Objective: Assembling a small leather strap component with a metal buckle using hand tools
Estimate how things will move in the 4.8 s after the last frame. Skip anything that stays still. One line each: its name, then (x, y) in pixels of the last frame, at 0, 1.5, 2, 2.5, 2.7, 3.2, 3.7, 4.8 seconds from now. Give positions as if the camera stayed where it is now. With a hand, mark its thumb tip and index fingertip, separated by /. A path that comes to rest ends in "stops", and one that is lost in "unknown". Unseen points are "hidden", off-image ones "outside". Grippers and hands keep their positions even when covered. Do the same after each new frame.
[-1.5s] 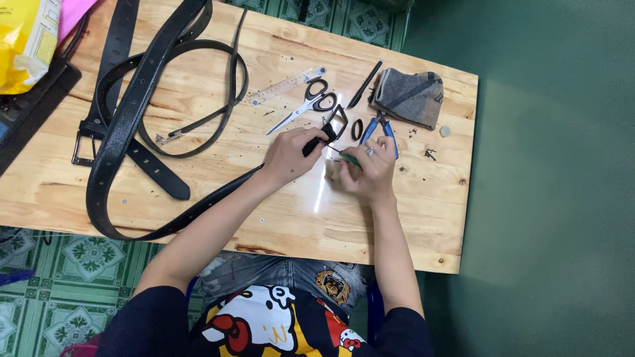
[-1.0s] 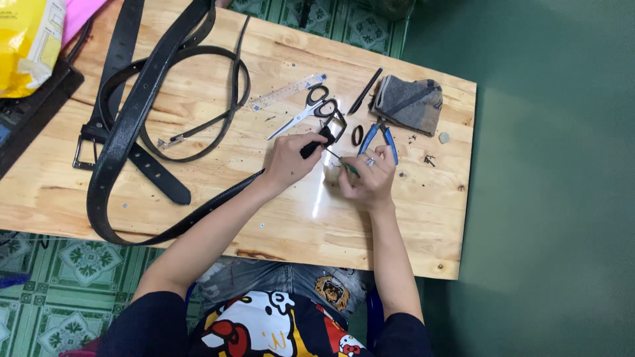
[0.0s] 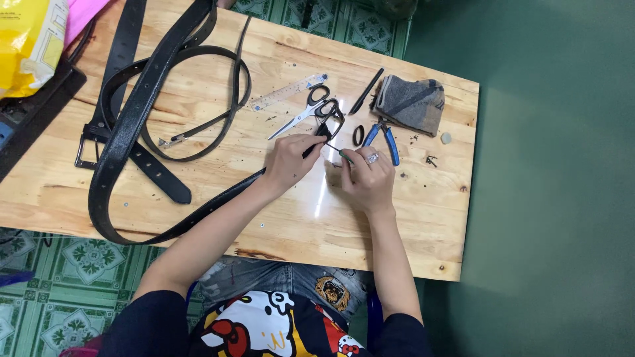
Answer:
right hand: (345, 156)/(343, 154) (342, 155)/(336, 151) (342, 157)/(333, 152) (342, 158)/(330, 153) (343, 154)/(338, 146) (346, 151)/(345, 140) stops

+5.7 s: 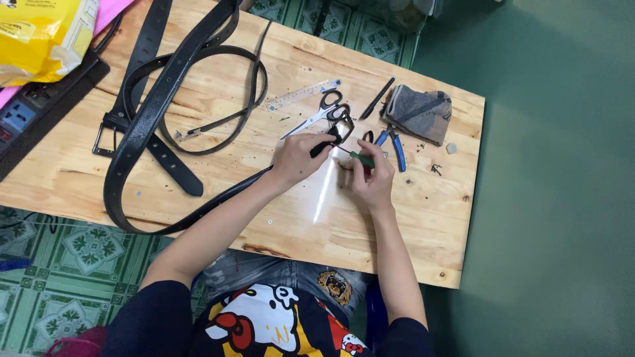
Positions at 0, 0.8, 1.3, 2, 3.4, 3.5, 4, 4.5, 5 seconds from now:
green-handled screwdriver: (357, 157) (356, 158) (351, 159) (348, 158) stops
left hand: (329, 146)/(334, 139) (326, 145)/(333, 134) (327, 144)/(334, 125) (327, 142)/(335, 125) (329, 144)/(336, 124) stops
right hand: (356, 154)/(358, 142) (348, 155)/(350, 147) (346, 157)/(346, 154) (346, 155)/(345, 154) (348, 160)/(341, 158) (348, 161)/(340, 158) (336, 158)/(339, 156) (340, 158)/(346, 157) (341, 157)/(346, 155)

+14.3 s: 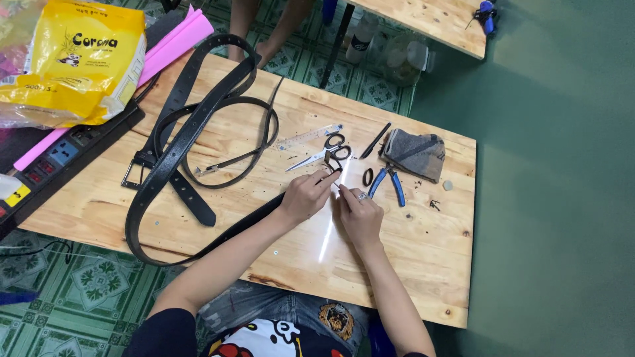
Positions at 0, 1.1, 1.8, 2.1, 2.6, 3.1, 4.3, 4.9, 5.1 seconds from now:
green-handled screwdriver: (342, 191) (343, 191) (344, 200) (343, 195) (345, 197) (390, 186) (392, 203) stops
left hand: (327, 183)/(342, 173) (327, 183)/(342, 172) (327, 187)/(343, 176) (328, 186)/(343, 176) (334, 184)/(344, 169) (323, 172)/(332, 158) (340, 194)/(336, 172) (341, 208)/(339, 185) (340, 201)/(337, 184)
right hand: (343, 192)/(339, 190) (342, 191)/(339, 188) (341, 194)/(338, 190) (340, 191)/(339, 191) (341, 191)/(339, 190) (386, 188)/(388, 177) (351, 187)/(351, 181) stops

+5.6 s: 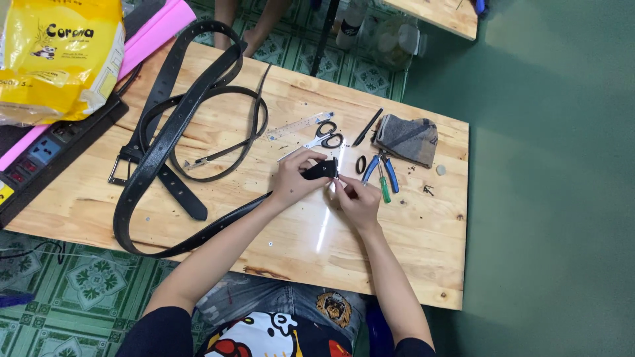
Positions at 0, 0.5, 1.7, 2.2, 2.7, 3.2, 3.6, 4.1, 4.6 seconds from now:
left hand: (328, 177)/(328, 157) (321, 182)/(330, 155) (323, 185)/(331, 159) (332, 188)/(331, 166) (330, 184)/(334, 164) (331, 179)/(335, 163) (331, 180)/(338, 165) (331, 180)/(339, 160) (331, 180)/(342, 161)
right hand: (337, 181)/(337, 177) (328, 186)/(329, 185) (329, 186)/(331, 185) (352, 174)/(348, 168) (348, 174)/(355, 162) (349, 175)/(363, 157) (345, 173)/(360, 153) (352, 172)/(364, 157) (354, 171)/(363, 159)

